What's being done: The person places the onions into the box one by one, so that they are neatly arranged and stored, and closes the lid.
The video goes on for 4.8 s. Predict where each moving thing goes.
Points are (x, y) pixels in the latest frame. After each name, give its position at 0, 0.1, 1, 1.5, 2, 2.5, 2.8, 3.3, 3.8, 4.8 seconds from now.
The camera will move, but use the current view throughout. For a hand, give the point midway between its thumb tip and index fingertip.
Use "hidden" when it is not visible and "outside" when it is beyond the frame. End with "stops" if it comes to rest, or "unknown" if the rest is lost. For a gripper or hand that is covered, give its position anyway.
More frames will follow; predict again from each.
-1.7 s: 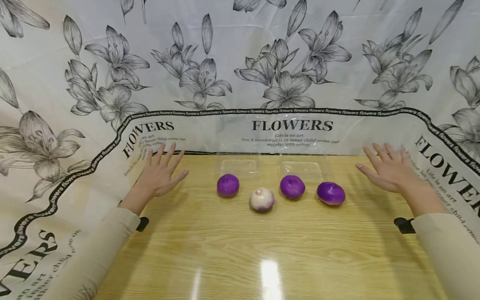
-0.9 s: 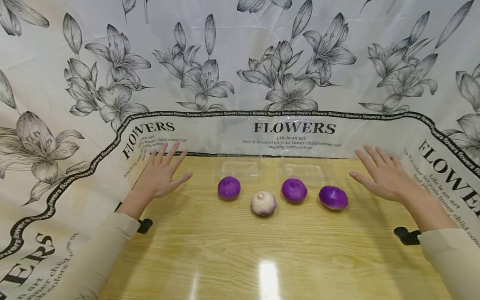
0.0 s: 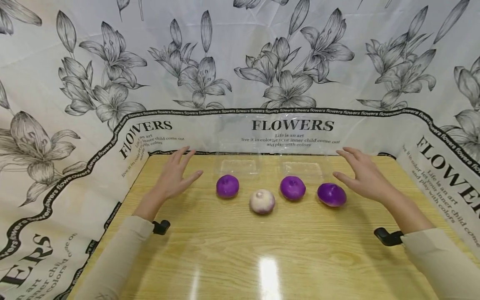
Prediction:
left hand: (207, 160) (208, 160) (213, 161) (216, 161) (218, 161) (217, 160) (218, 161) (222, 164) stops
right hand: (341, 162) (338, 162) (309, 171) (293, 179) (277, 187) (268, 194) stops

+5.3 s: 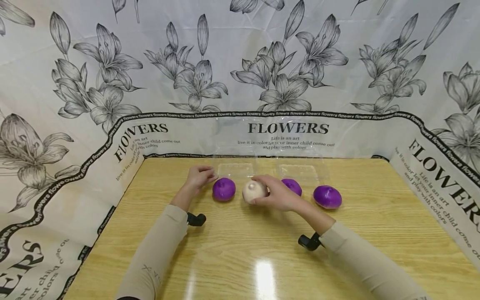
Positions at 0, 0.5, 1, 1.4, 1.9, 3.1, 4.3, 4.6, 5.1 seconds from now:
white onion: (254, 193) (248, 182) (241, 173) (237, 169) (233, 165) (227, 164) stops
right hand: (259, 189) (253, 180) (245, 171) (242, 166) (239, 162) (233, 164) (241, 162) (244, 169) (240, 183)

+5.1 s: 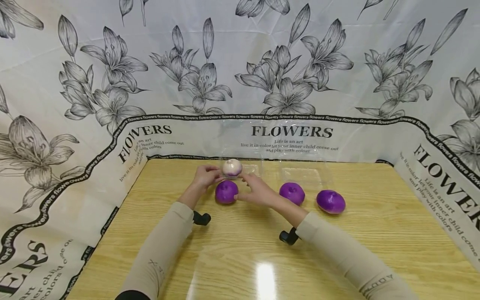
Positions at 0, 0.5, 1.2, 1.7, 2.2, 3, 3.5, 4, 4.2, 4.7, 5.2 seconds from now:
round purple onion: (227, 192) (227, 192) (226, 192) (226, 192) (228, 192) (234, 190) (241, 188) (247, 180) (249, 176) (253, 167) (254, 164)
right hand: (243, 186) (235, 189) (230, 190) (230, 191) (232, 190) (239, 188) (246, 186) (252, 180) (254, 175) (259, 166) (261, 162)

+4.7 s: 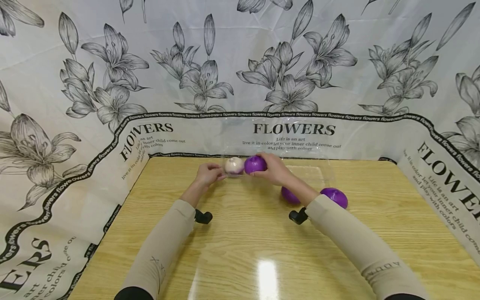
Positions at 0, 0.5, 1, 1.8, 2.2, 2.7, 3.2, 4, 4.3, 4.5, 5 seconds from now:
right hand: (260, 164) (262, 160) (261, 160) (258, 162) (257, 163) (260, 161) (270, 147) (270, 131) (271, 129) (272, 130) (275, 133)

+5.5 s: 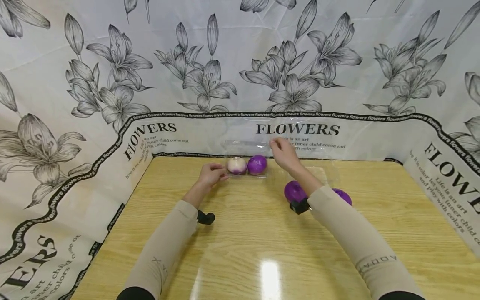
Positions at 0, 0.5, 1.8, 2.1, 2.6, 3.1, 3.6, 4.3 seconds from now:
right hand: (278, 140) (277, 151) (276, 166) (276, 169) (274, 172) (276, 171) (275, 171) (285, 169)

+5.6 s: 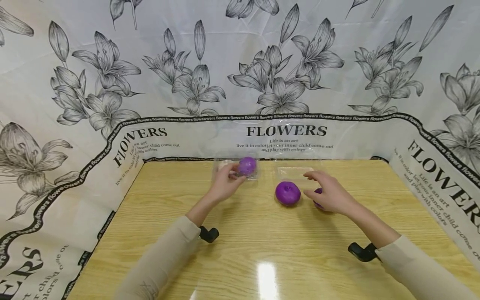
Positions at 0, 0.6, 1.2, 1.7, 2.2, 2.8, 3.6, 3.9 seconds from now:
wide purple onion: (323, 199) (323, 199) (327, 199) (327, 199) (327, 199) (330, 198) (321, 182) (315, 176)
left hand: (250, 171) (271, 168) (281, 170) (282, 171) (285, 174) stops
right hand: (311, 182) (331, 189) (331, 195) (331, 195) (331, 196) (334, 195) (326, 181) (320, 174)

